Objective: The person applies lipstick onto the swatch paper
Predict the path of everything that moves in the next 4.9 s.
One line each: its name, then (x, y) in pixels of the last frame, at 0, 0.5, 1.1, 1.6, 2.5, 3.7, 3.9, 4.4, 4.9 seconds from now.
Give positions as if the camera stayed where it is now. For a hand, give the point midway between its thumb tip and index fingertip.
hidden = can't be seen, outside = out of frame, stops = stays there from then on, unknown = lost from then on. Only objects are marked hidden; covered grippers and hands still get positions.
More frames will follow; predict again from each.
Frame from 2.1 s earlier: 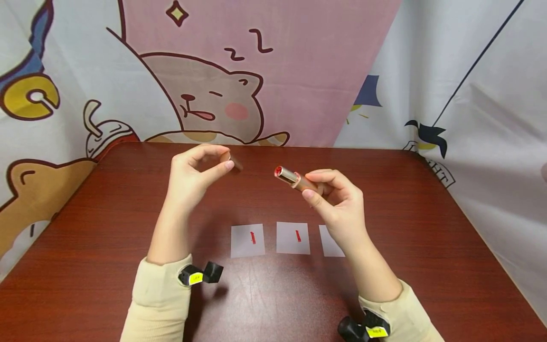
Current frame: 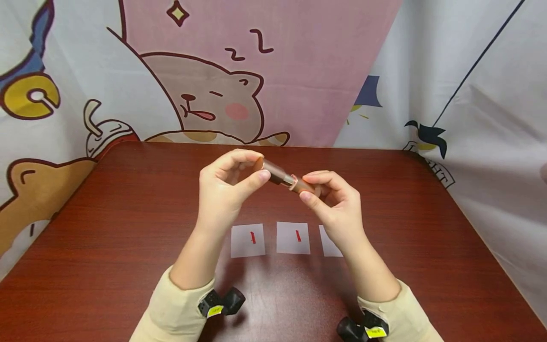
rose-gold lipstick tube: (302, 186) (304, 187) (306, 186) (305, 185) (293, 180) (288, 199) (288, 203) stops
rose-gold lipstick cap: (273, 172) (286, 177) (289, 176) (287, 174) (287, 167) (289, 188) (289, 191) (289, 196) (289, 196)
left hand: (269, 167) (281, 171) (285, 173) (286, 172) (293, 164) (296, 187) (296, 191) (296, 196) (296, 195)
right hand: (308, 187) (308, 188) (310, 186) (308, 185) (298, 182) (292, 203) (293, 206) stops

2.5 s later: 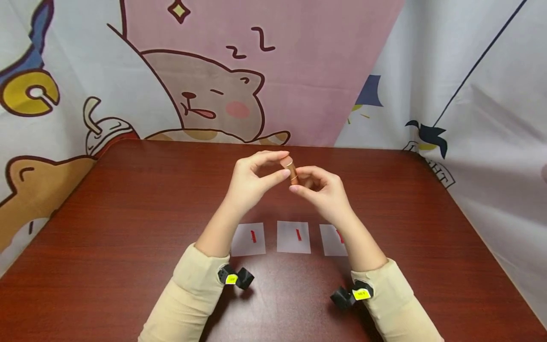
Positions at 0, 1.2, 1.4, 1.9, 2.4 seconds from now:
rose-gold lipstick tube: (294, 180) (289, 198) (288, 202) stops
rose-gold lipstick cap: (289, 166) (290, 187) (290, 190) (290, 195) (290, 195)
left hand: (294, 163) (297, 186) (297, 190) (297, 195) (296, 194)
right hand: (299, 182) (293, 202) (294, 206) stops

